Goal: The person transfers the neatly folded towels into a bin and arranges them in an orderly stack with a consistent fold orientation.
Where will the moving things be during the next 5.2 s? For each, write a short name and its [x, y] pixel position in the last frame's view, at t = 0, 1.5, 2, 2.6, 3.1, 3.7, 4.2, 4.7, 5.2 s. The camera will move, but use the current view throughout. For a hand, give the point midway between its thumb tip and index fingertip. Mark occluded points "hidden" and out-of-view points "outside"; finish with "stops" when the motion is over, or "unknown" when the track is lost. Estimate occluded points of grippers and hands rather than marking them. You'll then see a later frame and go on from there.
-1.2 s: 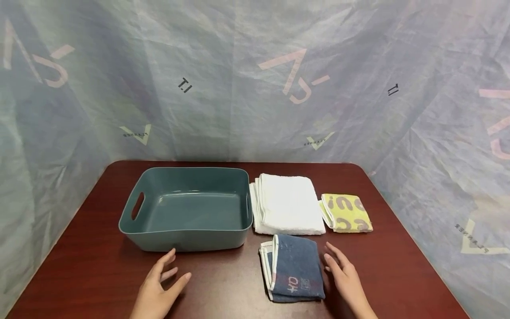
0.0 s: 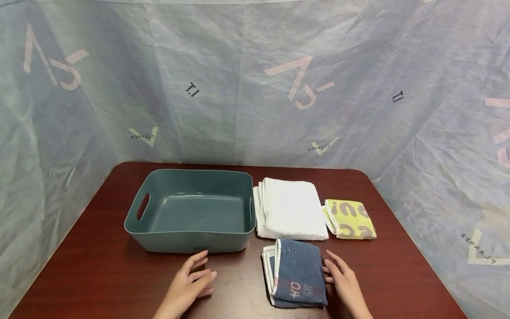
left hand: [211, 262] [244, 261] [253, 262] [269, 262] [271, 261] [275, 260] [277, 263] [277, 260] [277, 257]
right hand: [328, 255] [326, 259] [325, 259] [320, 260] [317, 262] [317, 263] [316, 263] [318, 260] [320, 257]

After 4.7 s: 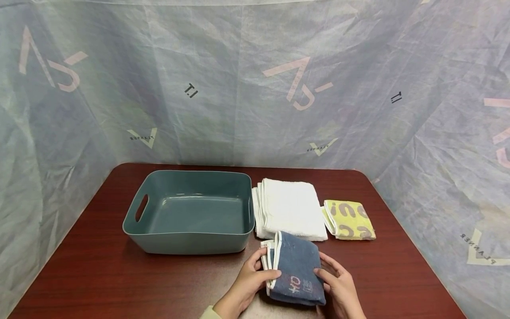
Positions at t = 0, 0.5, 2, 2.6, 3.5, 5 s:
folded dark blue towel: [294, 268] [295, 265] [295, 253] [293, 248] [289, 242] [278, 229]
left hand: [276, 261] [276, 258] [273, 248] [270, 243] [266, 237] [253, 224]
right hand: [317, 261] [319, 258] [321, 245] [319, 240] [317, 234] [306, 222]

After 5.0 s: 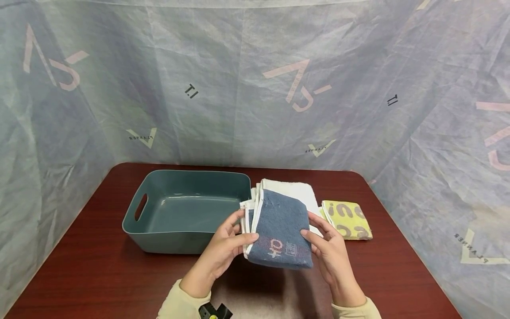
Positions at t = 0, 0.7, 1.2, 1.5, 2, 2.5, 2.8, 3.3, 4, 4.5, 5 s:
folded dark blue towel: [277, 229] [274, 224] [270, 222] [269, 220] [265, 215] [260, 212] [258, 210] [255, 206] [251, 204] [247, 202] [241, 199]
left hand: [253, 223] [250, 220] [247, 219] [245, 217] [241, 214] [237, 210] [234, 208] [231, 205] [227, 201] [223, 198] [217, 194]
right hand: [305, 221] [301, 218] [298, 215] [296, 214] [293, 209] [287, 205] [285, 202] [282, 198] [277, 196] [274, 194] [268, 193]

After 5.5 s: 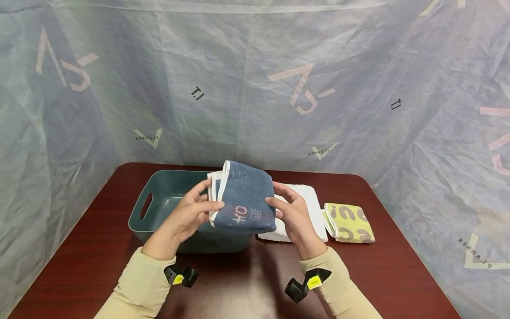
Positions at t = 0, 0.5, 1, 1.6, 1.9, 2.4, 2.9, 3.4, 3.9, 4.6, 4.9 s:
folded dark blue towel: [242, 197] [240, 196] [237, 193] [233, 191] [230, 190] [229, 187] [225, 185] [221, 183] [218, 179] [214, 175] [211, 174]
left hand: [219, 192] [217, 190] [214, 188] [210, 185] [207, 184] [206, 180] [202, 178] [199, 176] [196, 172] [193, 169] [192, 168]
right hand: [269, 192] [267, 191] [263, 187] [258, 185] [256, 184] [254, 181] [251, 179] [247, 177] [245, 174] [241, 171] [238, 170]

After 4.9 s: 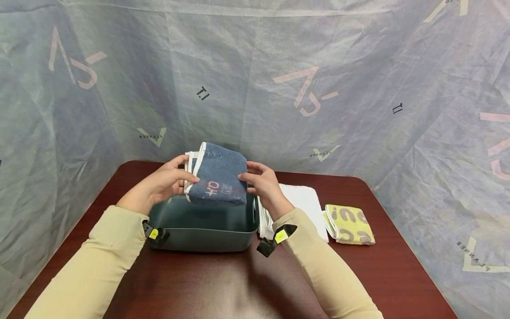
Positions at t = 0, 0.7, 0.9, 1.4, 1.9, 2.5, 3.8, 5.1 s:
folded dark blue towel: [216, 174] [215, 173] [215, 173] [212, 175] [212, 180] [212, 187] [207, 208] [212, 211]
left hand: [197, 168] [195, 167] [196, 167] [194, 168] [196, 174] [197, 182] [194, 191] [195, 173]
right hand: [242, 170] [239, 169] [237, 169] [234, 172] [232, 177] [229, 184] [224, 192] [233, 181]

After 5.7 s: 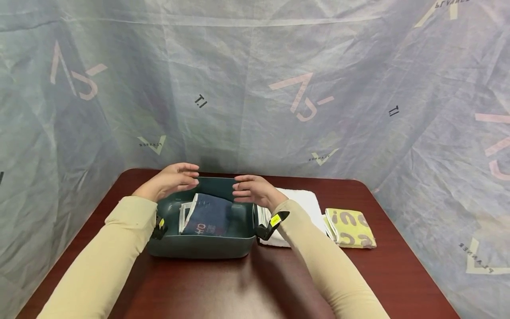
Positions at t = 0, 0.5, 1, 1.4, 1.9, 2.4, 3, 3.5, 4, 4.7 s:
left hand: [198, 175] [201, 169] [207, 165] [217, 163] [227, 163] [238, 165] [250, 166] [258, 167] [266, 169] [280, 172]
right hand: [236, 183] [241, 178] [246, 174] [252, 171] [261, 171] [269, 171] [276, 170] [282, 169] [289, 169] [297, 172]

